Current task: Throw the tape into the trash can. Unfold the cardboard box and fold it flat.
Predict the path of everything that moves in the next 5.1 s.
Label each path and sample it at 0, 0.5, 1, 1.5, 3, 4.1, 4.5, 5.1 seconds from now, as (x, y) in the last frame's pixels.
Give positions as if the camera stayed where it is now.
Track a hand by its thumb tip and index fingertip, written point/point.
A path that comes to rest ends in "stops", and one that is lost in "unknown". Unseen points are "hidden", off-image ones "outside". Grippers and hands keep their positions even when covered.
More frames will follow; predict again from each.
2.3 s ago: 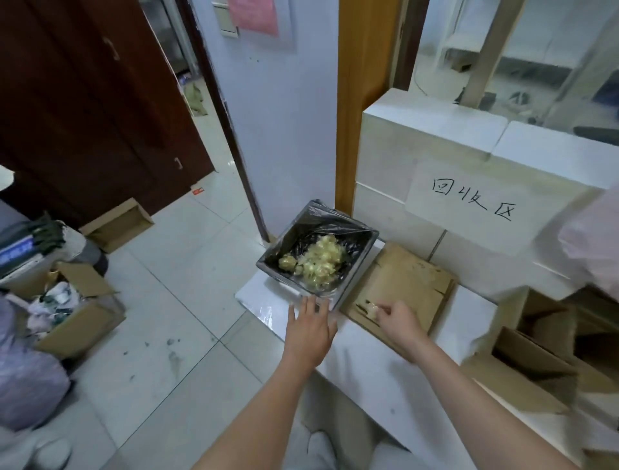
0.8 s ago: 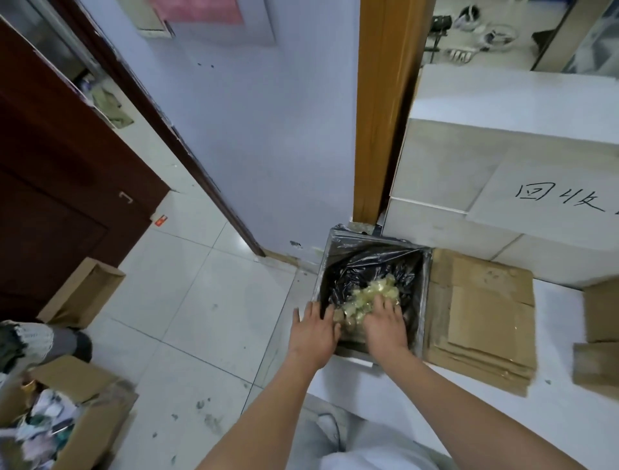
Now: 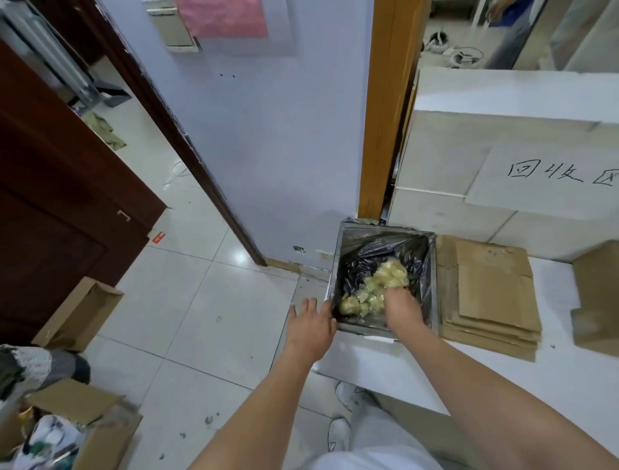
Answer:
left hand: (332, 316)/(325, 298) (351, 308)/(344, 289) (483, 343)/(477, 319) outside outside outside outside outside
right hand: (398, 310)/(390, 310) (384, 305)/(402, 280) (515, 362)/(539, 347) outside outside outside outside outside

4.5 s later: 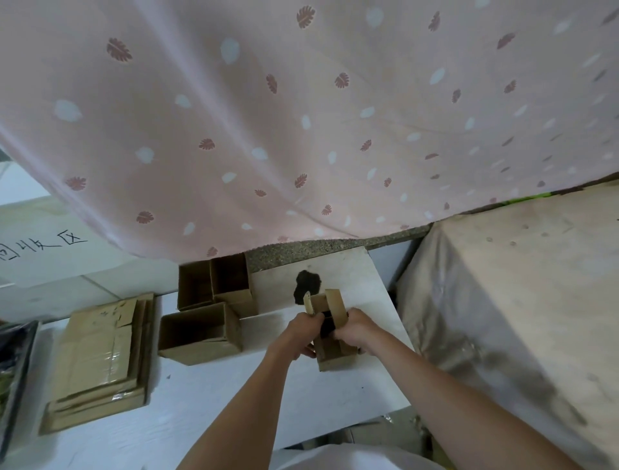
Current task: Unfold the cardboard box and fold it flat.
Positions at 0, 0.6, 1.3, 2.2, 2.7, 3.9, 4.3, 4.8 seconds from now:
left hand: (320, 315)/(320, 321) (315, 320)/(279, 292) (308, 319)/(306, 328) (299, 307)/(299, 310) (298, 329)/(290, 330) (327, 348)/(314, 321) (334, 352)/(326, 326) (324, 347)/(296, 332)
right hand: (328, 333)/(337, 322) (350, 312)/(350, 322) (333, 325)/(354, 303) (349, 311)/(349, 315) (354, 318)/(360, 319) (358, 330)/(365, 315) (341, 346)/(345, 321) (353, 336)/(373, 334)

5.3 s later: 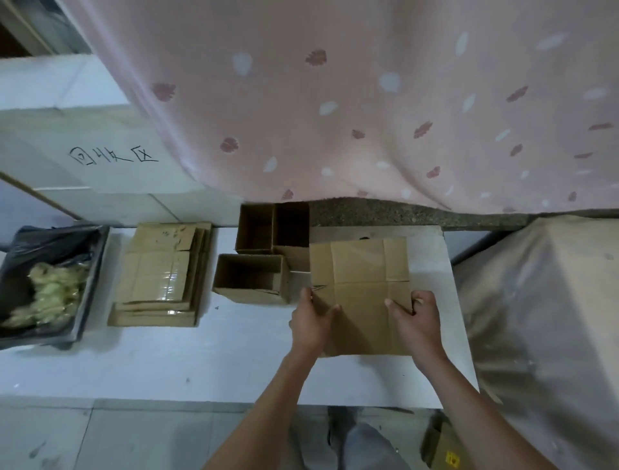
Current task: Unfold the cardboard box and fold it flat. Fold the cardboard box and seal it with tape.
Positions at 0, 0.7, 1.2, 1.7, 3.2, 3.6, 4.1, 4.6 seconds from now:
small brown cardboard box: (361, 296) (144, 281) (105, 267) (129, 263) (156, 256) stops
left hand: (338, 304)/(319, 288) (125, 296)/(106, 290) (87, 281)/(66, 274) (105, 267)/(93, 259) (152, 274)/(152, 251) (141, 259)/(141, 239) (178, 280)/(182, 257) (197, 294)/(201, 272)
right hand: (387, 299)/(404, 298) (171, 281)/(189, 276) (132, 262)/(149, 257) (153, 257)/(169, 256) (158, 274)/(169, 249) (159, 252)/(180, 236) (198, 278)/(223, 267) (250, 306)/(275, 288)

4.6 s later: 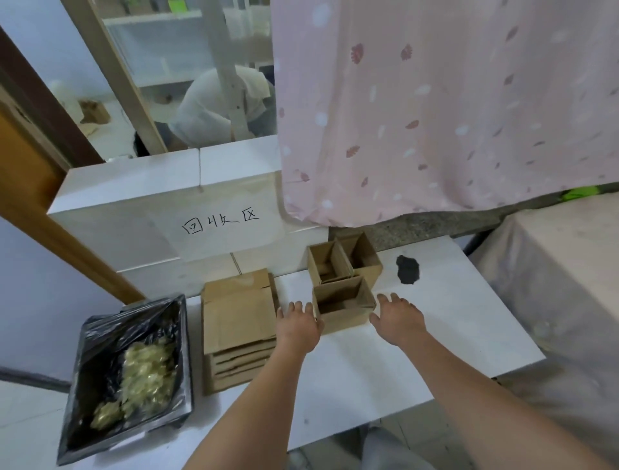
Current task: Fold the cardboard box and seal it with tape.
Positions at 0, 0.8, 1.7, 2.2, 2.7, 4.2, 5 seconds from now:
small brown cardboard box: (343, 304) (344, 300) (424, 305) (484, 295) (499, 306) (482, 298) (483, 299)
left hand: (319, 316)/(307, 302) (322, 290)/(322, 304) (385, 288)/(386, 306) (470, 286)/(449, 293) (504, 308)/(462, 281) (475, 312)/(470, 281) (478, 309)/(469, 280)
right hand: (372, 310)/(380, 294) (358, 278)/(364, 293) (447, 267)/(440, 293) (502, 274)/(494, 284) (511, 276)/(501, 259) (480, 293)/(477, 290) (488, 291)/(481, 283)

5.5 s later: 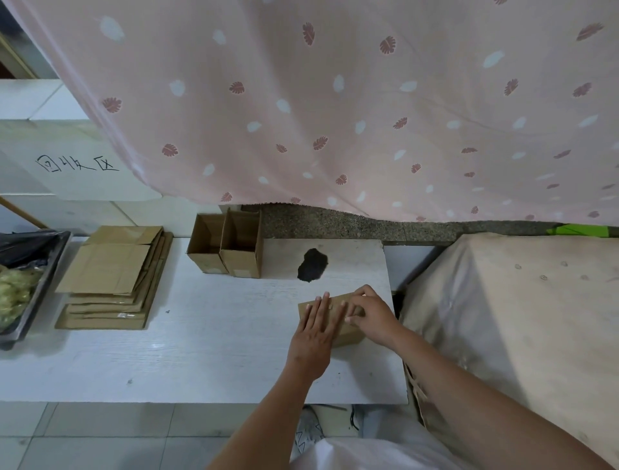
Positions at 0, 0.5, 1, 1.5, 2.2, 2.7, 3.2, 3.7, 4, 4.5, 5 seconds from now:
small brown cardboard box: (336, 321) (333, 319) (329, 321) (319, 320) (326, 314) (333, 314) (329, 312) stops
crumpled clear tape: (354, 311) (363, 311) (366, 308) (362, 308) (366, 302) (370, 302) (351, 303) (351, 309) (364, 296) (364, 310) (367, 306)
left hand: (323, 336)/(336, 299) (316, 335)/(342, 300) (335, 335)/(344, 301) (318, 340)/(350, 291) (320, 330)/(333, 287) (313, 334)/(312, 299) (340, 320)/(319, 288) (332, 315)/(331, 284) (339, 314)/(326, 284) (348, 320)/(326, 286) (348, 322)/(331, 285)
right hand: (346, 320)/(350, 319) (369, 303)/(368, 305) (372, 314)/(365, 304) (371, 310)/(368, 298) (373, 294)/(359, 290) (378, 295)/(367, 297) (354, 304)/(357, 306) (355, 314)/(350, 313) (368, 293)/(366, 293) (366, 306)/(376, 305) (363, 301)/(359, 292)

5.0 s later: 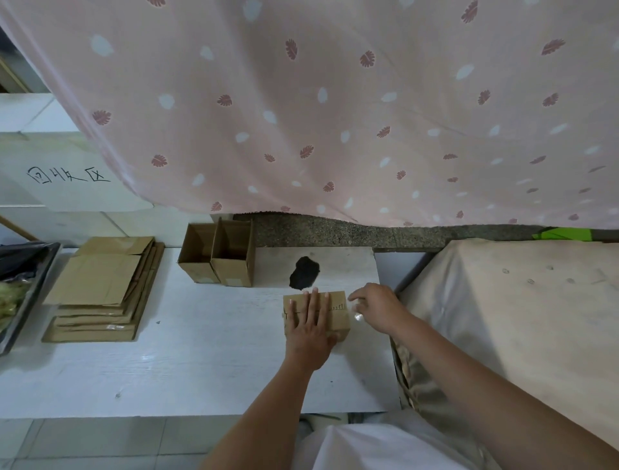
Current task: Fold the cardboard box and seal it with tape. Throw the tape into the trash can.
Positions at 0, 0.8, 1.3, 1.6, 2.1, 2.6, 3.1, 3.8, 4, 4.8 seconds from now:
small brown cardboard box: (317, 316) (336, 296) (317, 306) (317, 311) (317, 313) (317, 302) (317, 302) (317, 302) (317, 302) hidden
crumpled clear tape: (357, 312) (378, 287) (367, 285) (382, 292) (372, 295) (344, 291) (278, 293) (97, 325) (41, 327) outside
left hand: (338, 329)/(322, 292) (333, 319)/(314, 274) (334, 323)/(335, 275) (338, 320)/(337, 283) (345, 319)/(334, 285) (298, 308)/(286, 291) (223, 320)/(203, 306) (37, 353)/(21, 347) outside outside
right hand: (353, 307)/(349, 298) (366, 287)/(368, 268) (360, 290)/(369, 288) (377, 294)/(375, 283) (372, 301)/(361, 292) (345, 292)/(330, 272) (279, 298)/(267, 286) (93, 327)/(90, 322) (37, 333)/(35, 325) outside

